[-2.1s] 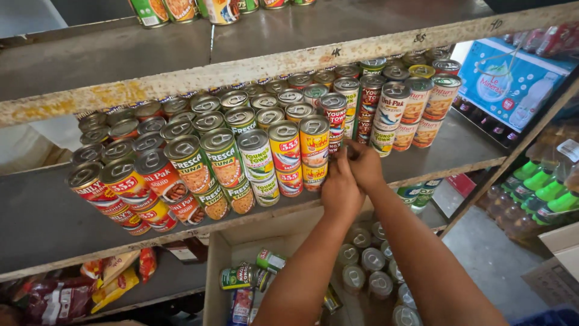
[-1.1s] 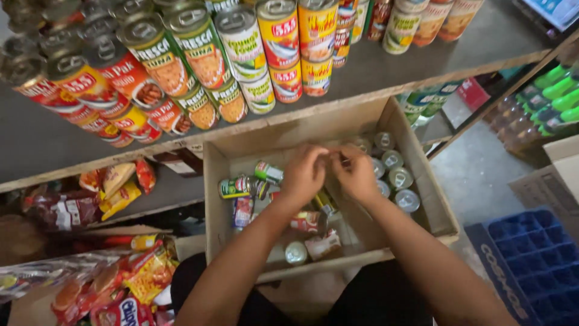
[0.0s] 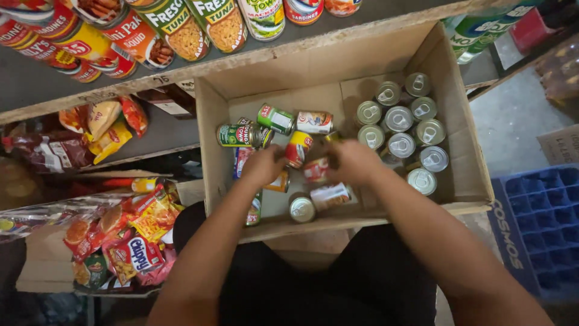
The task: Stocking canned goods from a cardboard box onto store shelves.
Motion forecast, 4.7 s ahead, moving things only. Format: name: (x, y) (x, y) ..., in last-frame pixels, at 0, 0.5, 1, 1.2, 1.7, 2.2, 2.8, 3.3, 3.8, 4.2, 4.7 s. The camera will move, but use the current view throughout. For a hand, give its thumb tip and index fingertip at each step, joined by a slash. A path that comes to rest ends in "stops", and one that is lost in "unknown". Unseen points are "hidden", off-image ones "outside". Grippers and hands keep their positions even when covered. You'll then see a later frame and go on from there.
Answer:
white Century tuna can: (332, 196) (332, 196) (338, 191) (339, 191) (337, 136) (341, 136) (370, 113) (499, 18) outside outside outside
white Century tuna can: (314, 121) (314, 121) (314, 121) (314, 121) (313, 127) (312, 131) (327, 115) (430, 5) outside outside outside
red-orange labelled can: (317, 169) (321, 166) (344, 189) stops
yellow and red 555 can: (298, 149) (315, 162) stops
left hand: (288, 157)/(281, 150) (321, 192)/(320, 175) (324, 196)/(321, 193) (323, 199)/(320, 185) (327, 123)/(327, 114) (308, 146)/(311, 119) (331, 124)/(319, 90) (435, 9)/outside outside outside outside
right hand: (329, 178)/(328, 155) (335, 174)/(333, 155) (330, 154)/(332, 145) (326, 153)/(328, 148) (329, 163)/(330, 123) (332, 155)/(343, 123) (353, 126)/(376, 102) (478, 26)/outside outside outside outside

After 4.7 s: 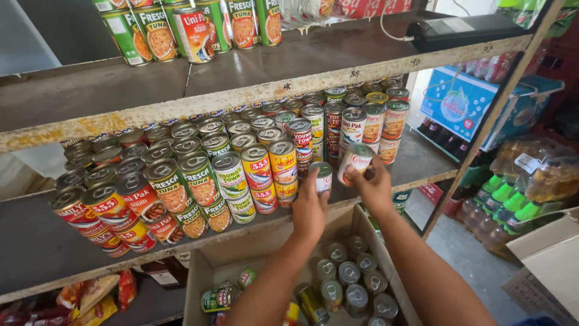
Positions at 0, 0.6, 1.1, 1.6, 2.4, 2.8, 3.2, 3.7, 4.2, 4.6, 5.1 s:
white Century tuna can: (355, 163) (319, 154) (318, 155) (311, 154) (315, 157) stops
white Century tuna can: (321, 178) (322, 186) (321, 185) (310, 183) (311, 184) stops
yellow and red pull-tab can: (331, 294) (331, 294) (331, 294) (331, 294) (331, 294) (331, 294) (331, 294) (331, 294) (331, 294) (329, 286) (318, 289)
yellow and red 555 can: (290, 314) (290, 314) (290, 314) (290, 314) (290, 314) (290, 314) (290, 314) (292, 306) (287, 303) stops
left hand: (328, 194)/(317, 170) (325, 194)/(297, 166) (320, 193)/(307, 168) (325, 204)/(325, 187) (326, 208)/(323, 185) (321, 224)/(323, 202) (293, 259)/(297, 247) (295, 317)/(289, 297) (298, 314)/(303, 304) outside/(315, 325) (287, 316)/(286, 306)
right hand: (348, 169)/(356, 154) (317, 162)/(317, 139) (320, 185)/(324, 161) (313, 183)/(319, 163) (313, 186)/(310, 166) (317, 194)/(331, 163) (328, 242)/(328, 228) (311, 307)/(306, 299) (342, 297)/(329, 275) (337, 299)/(328, 274) (319, 304)/(319, 280)

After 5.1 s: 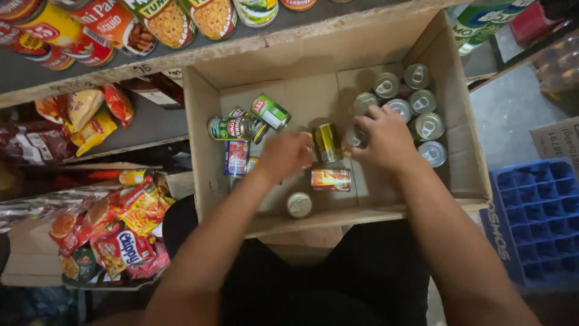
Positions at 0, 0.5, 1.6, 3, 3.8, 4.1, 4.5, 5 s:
orange-labelled can: (253, 166) (282, 162) (327, 146) (368, 126) outside outside outside outside
yellow Wow Ulam can: (450, 199) (450, 199) (450, 199) (433, 114) outside outside outside outside
yellow and red pull-tab can: (356, 137) (349, 131) (363, 148) stops
left hand: (309, 158)/(309, 147) (272, 170)/(282, 158) (323, 149)/(333, 136) (375, 132)/(377, 109) outside outside outside outside
right hand: (352, 152)/(358, 124) (342, 145)/(348, 117) (386, 123)/(394, 110) (432, 93)/(424, 82) outside outside outside outside

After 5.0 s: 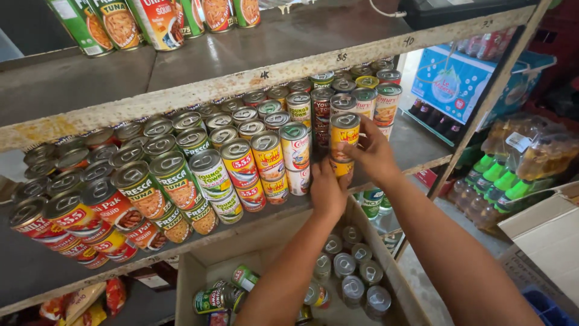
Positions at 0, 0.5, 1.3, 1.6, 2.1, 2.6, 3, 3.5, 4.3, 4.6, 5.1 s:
orange-labelled can: (342, 168) (339, 166) (322, 163) (314, 158) stops
yellow Wow Ulam can: (344, 137) (339, 136) (322, 133) (306, 130) (303, 124) (306, 134) stops
green Fresca tuna can: (343, 264) (343, 264) (343, 264) (343, 264) (343, 264) (343, 264) (343, 264) (343, 264) (340, 271) (338, 269) (325, 270)
pale green pull-tab can: (321, 265) (321, 265) (321, 265) (321, 265) (321, 265) (321, 265) (321, 265) (324, 262) (293, 271) (279, 277) (271, 274)
left hand: (349, 177)/(327, 154) (349, 171)/(321, 150) (339, 194)/(331, 169) (330, 198)/(320, 170) (326, 197)/(315, 168) (323, 197)/(320, 173) (317, 240)/(321, 224) (330, 281)/(327, 257) (300, 277)/(288, 267) (288, 281)/(274, 266) (305, 293)/(295, 267)
right hand: (339, 147)/(349, 116) (335, 148)/(352, 114) (330, 169)/(336, 155) (316, 170)/(321, 163) (316, 171)/(318, 157) (322, 176)/(318, 160) (349, 217)/(348, 212) (345, 278)/(338, 253) (339, 282)/(343, 258) (338, 277)/(342, 255) (329, 276)/(333, 255)

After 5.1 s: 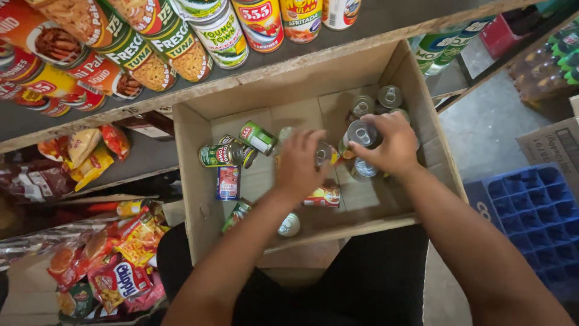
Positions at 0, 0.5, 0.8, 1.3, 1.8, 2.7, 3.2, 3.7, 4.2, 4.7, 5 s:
green Fresca tuna can: (361, 136) (335, 160) (327, 164) (306, 156) (307, 160) (326, 115) outside outside outside outside outside
green Fresca tuna can: (405, 141) (405, 141) (405, 141) (379, 144) (356, 147) (376, 116) outside outside outside outside outside
left hand: (323, 159)/(315, 131) (348, 177)/(334, 136) (342, 180)/(328, 149) (318, 168)/(302, 143) (321, 172)/(307, 148) (345, 133)/(322, 91) (434, 8)/outside outside outside (396, 13)/outside (394, 12)/outside
right hand: (354, 144)/(365, 121) (338, 170)/(343, 140) (354, 140)/(355, 124) (389, 150)/(385, 142) (363, 148)/(374, 133) (382, 124)/(398, 88) outside outside outside outside outside

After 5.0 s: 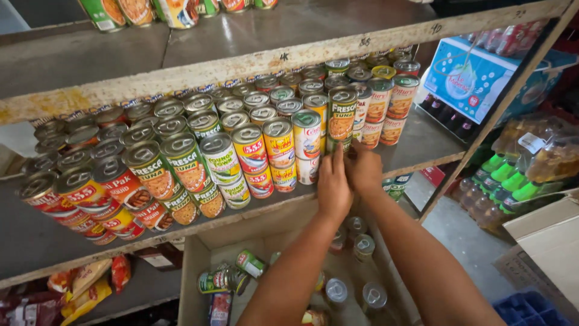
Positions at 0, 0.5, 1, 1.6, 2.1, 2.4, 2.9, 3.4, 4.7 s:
reddish pull-tab can: (337, 240) (337, 240) (337, 240) (337, 240) (337, 238) (331, 240) (327, 243) (322, 258) (361, 153)
dark blue pull-tab can: (356, 225) (356, 225) (356, 225) (356, 225) (356, 225) (356, 225) (354, 224) (346, 236) (408, 114)
gold-lidded pull-tab can: (363, 246) (363, 246) (364, 246) (358, 250) (351, 276) (347, 270) stops
left hand: (341, 172)/(338, 143) (343, 187)/(346, 163) (335, 254)/(340, 239) (323, 259)/(321, 256) (337, 257)/(346, 233) (331, 249)/(328, 236) (330, 251)/(324, 235) (330, 268)/(319, 243) (375, 161)/(360, 145)
right hand: (342, 153)/(349, 144) (366, 184)/(368, 172) (366, 245)/(362, 228) (362, 252)/(362, 232) (353, 293)/(354, 269) (344, 270)/(345, 257) (354, 246)/(346, 219) (349, 240)/(345, 227) (404, 117)/(432, 85)

